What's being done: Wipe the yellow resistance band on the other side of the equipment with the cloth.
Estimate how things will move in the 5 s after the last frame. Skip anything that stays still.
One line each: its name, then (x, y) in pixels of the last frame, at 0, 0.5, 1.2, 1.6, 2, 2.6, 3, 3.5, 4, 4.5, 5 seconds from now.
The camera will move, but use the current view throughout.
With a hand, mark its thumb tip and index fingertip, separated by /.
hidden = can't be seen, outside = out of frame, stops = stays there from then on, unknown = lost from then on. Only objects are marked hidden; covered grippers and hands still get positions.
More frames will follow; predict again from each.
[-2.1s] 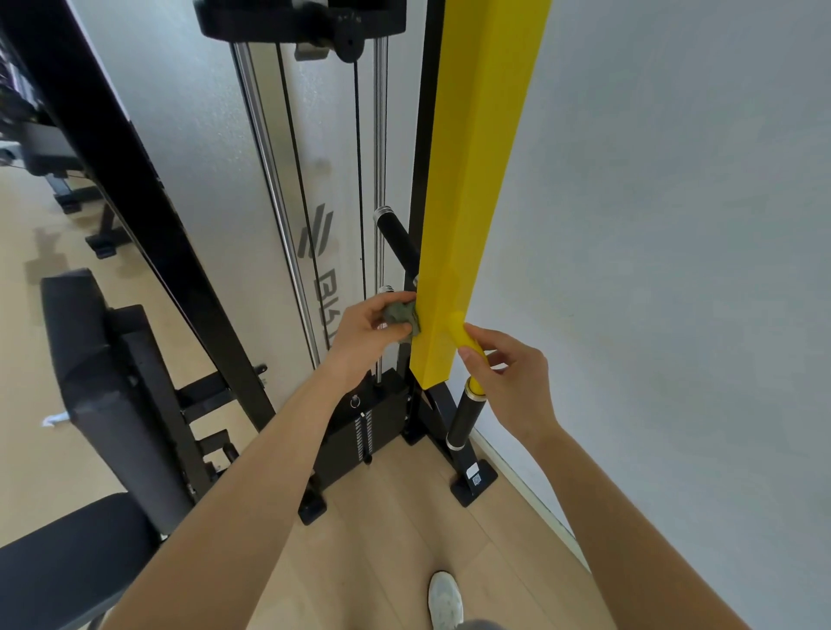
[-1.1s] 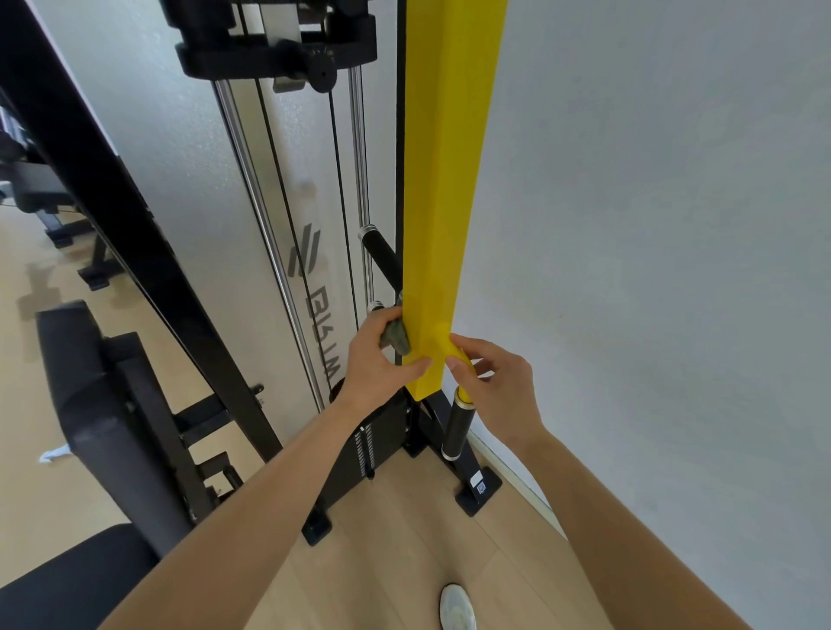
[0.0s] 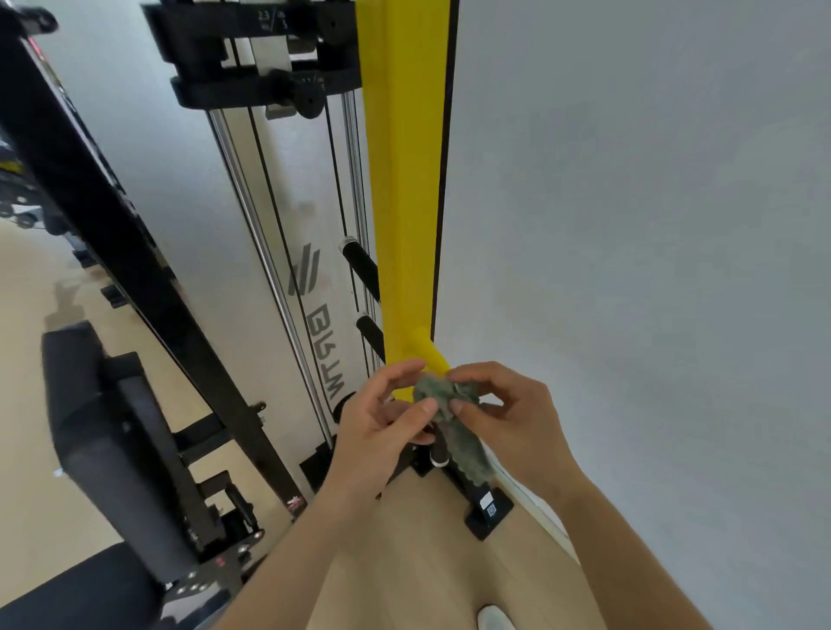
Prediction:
gray-green cloth: (452, 413) (449, 308) (429, 370) (433, 351) (431, 384) (425, 383) (430, 386) (436, 357) (432, 297) (432, 234) (428, 167)
yellow machine arm with black handles: (406, 182) (399, 172) (377, 205) (374, 202) (369, 194) (367, 209) (361, 191) (359, 171) (342, 143) (372, 126) (369, 127)
left hand: (427, 402)/(421, 367) (445, 346)/(401, 303) (427, 354)/(378, 327) (429, 353)/(384, 329) (428, 361)/(385, 336) (425, 367)/(382, 342) (430, 367)/(389, 340) (438, 366)/(402, 337) (436, 357)/(390, 318) (428, 255)/(379, 219) (430, 244)/(378, 198)
right hand: (455, 401)/(450, 378) (449, 292)/(456, 276) (428, 390)/(417, 360) (434, 372)/(426, 331) (418, 403)/(420, 373) (416, 402)/(414, 370) (425, 404)/(416, 369) (435, 374)/(410, 331) (431, 312)/(410, 270) (428, 240)/(409, 195) (424, 164)/(396, 119)

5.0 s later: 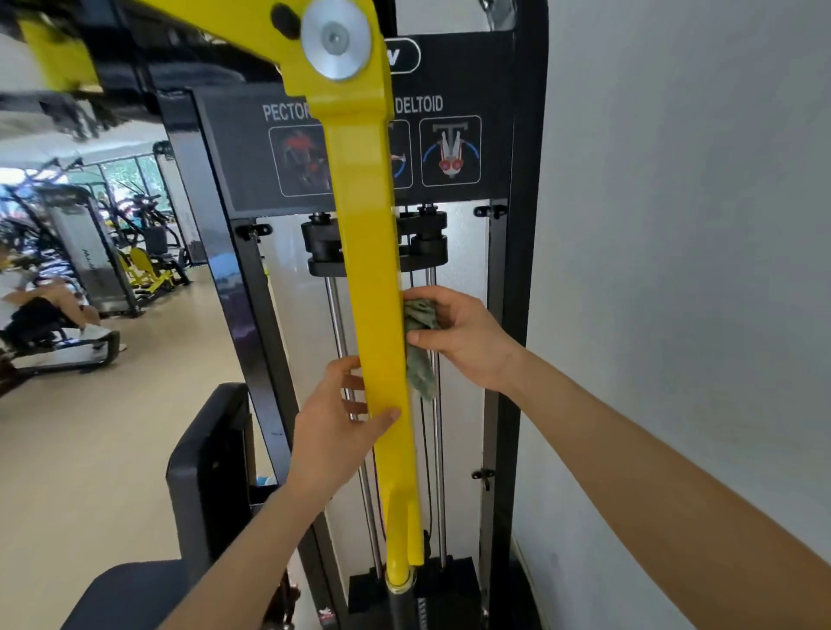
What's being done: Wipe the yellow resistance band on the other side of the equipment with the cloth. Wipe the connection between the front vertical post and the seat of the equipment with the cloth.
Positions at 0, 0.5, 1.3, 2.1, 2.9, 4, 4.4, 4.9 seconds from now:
gray-green cloth: (419, 340) (413, 239) (411, 378) (238, 534) (221, 476) (222, 313) (229, 313) (214, 250)
yellow machine arm with black handles: (377, 305) (378, 301) (391, 310) (430, 287) stops
left hand: (401, 405)/(366, 357) (383, 301)/(342, 232) (359, 362)/(352, 311) (257, 534)/(247, 503) (215, 449)/(216, 449) (198, 286)/(201, 291) (222, 301)/(214, 283) (203, 227)/(192, 207)
right hand: (409, 339)/(402, 301) (400, 228)/(394, 190) (392, 379)/(411, 342) (243, 498)/(256, 515) (246, 438)/(258, 424) (238, 288)/(235, 264) (239, 315)/(241, 283) (222, 252)/(211, 204)

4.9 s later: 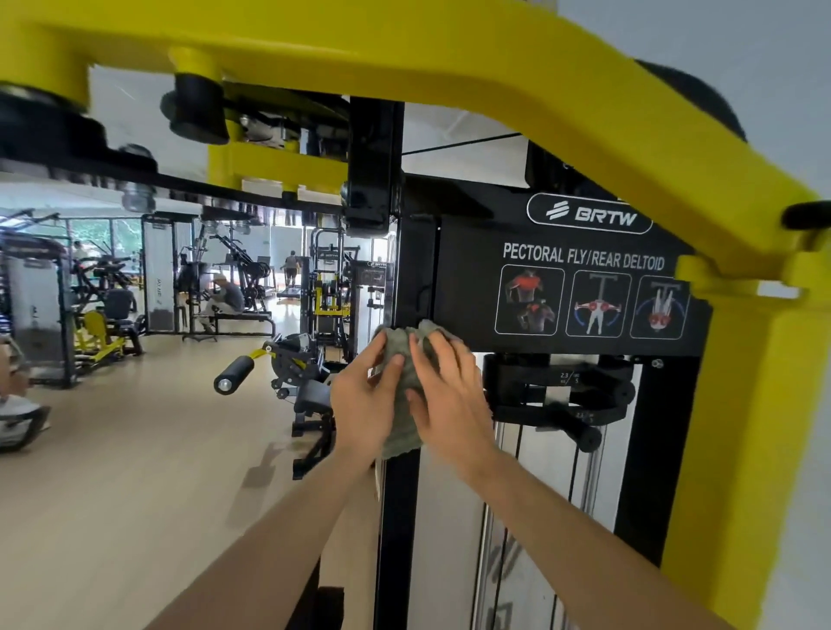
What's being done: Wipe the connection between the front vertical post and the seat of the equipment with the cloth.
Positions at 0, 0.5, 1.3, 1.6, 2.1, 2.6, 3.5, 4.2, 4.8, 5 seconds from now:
gray-green cloth: (404, 386) (417, 282) (396, 472) (401, 483) (404, 431) (406, 464) outside outside outside outside
left hand: (396, 357)/(380, 331) (404, 249)/(400, 233) (400, 432)/(392, 416) (389, 449)/(383, 429) (387, 395)/(382, 363) (390, 442)/(380, 404) (376, 624)/(373, 589) outside outside outside
right hand: (412, 389)/(418, 334) (413, 276)/(428, 205) (405, 477)/(414, 421) (408, 468)/(418, 429) (416, 425)/(424, 375) (414, 448)/(422, 402) (409, 601)/(407, 574) outside outside outside

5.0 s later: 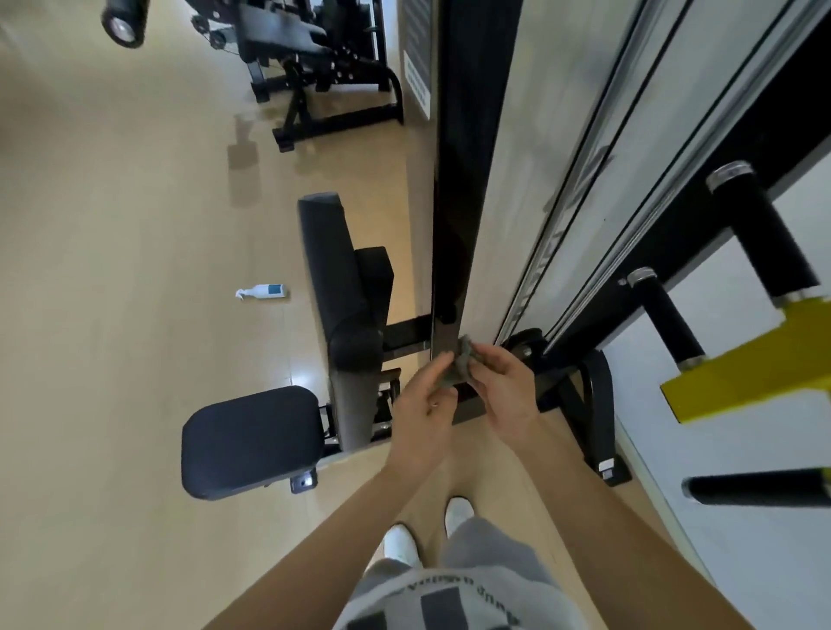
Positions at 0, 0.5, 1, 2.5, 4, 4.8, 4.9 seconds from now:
gray-green cloth: (458, 364) (445, 357) (437, 338) (355, 248) (385, 328) (390, 335) (393, 331)
left hand: (443, 391)/(450, 355) (394, 332)/(384, 292) (380, 323)/(374, 291) (363, 318)/(348, 277) stops
right hand: (470, 368)/(467, 353) (458, 344)/(454, 345) (449, 326)/(439, 333) (367, 273)/(354, 244) (385, 359)/(372, 338) (376, 365)/(380, 315) (378, 359)/(386, 308)

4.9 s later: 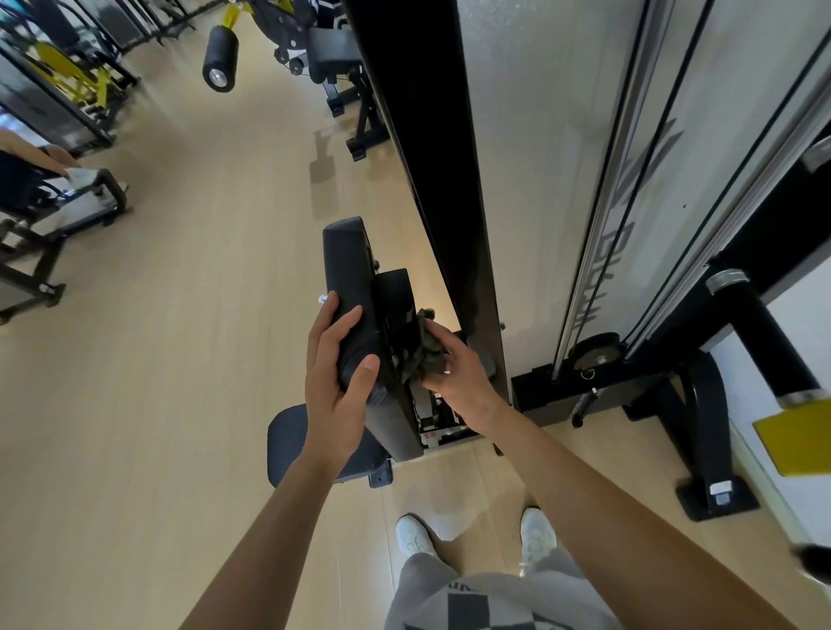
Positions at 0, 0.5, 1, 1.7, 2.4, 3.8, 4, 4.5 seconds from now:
gray-green cloth: (426, 351) (428, 360) (428, 354) (434, 392) (423, 363) (440, 362) (448, 411) (434, 374)
right hand: (412, 379)/(417, 328) (409, 389)/(415, 341) (415, 376)/(420, 340) (451, 374)/(435, 375) (452, 360)/(429, 352) (432, 412)/(420, 380) (443, 426)/(439, 405) (443, 387)/(436, 364)

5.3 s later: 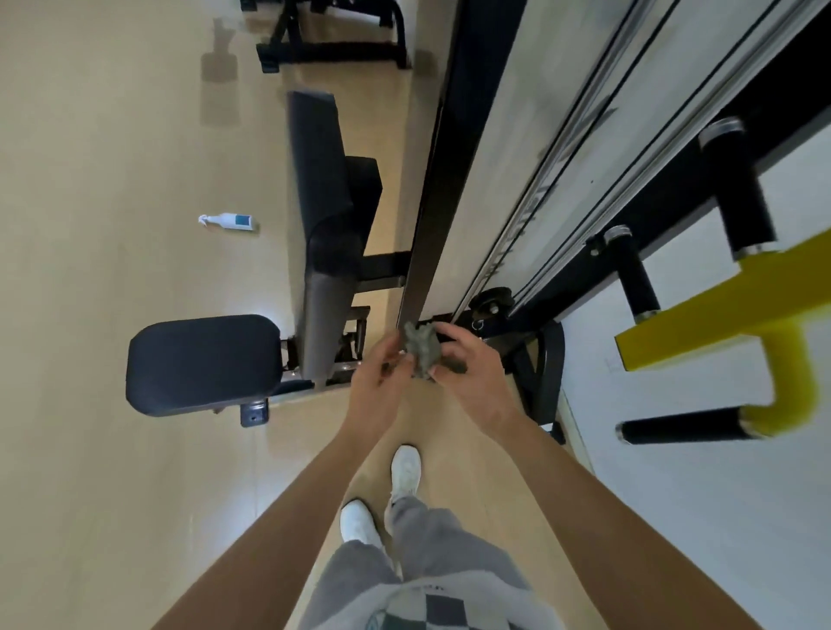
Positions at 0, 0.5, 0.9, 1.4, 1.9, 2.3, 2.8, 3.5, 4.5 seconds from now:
gray-green cloth: (421, 348) (449, 399) (482, 400) (440, 417) (437, 355) (430, 278) (416, 316) (399, 352) (393, 382)
left hand: (410, 357)/(415, 338) (429, 386)/(433, 376) (447, 409)/(450, 403) (444, 398)/(458, 390) (403, 341)/(407, 340) (399, 261)/(399, 259) (403, 308)/(401, 301) (394, 351)/(390, 347) (390, 380)/(386, 380)
right hand: (427, 369)/(434, 328) (472, 401)/(473, 385) (516, 391)/(515, 371) (457, 400)/(440, 386) (467, 327)/(471, 330) (456, 264)/(449, 247) (425, 312)/(423, 296) (400, 352)/(410, 337) (395, 380)/(396, 373)

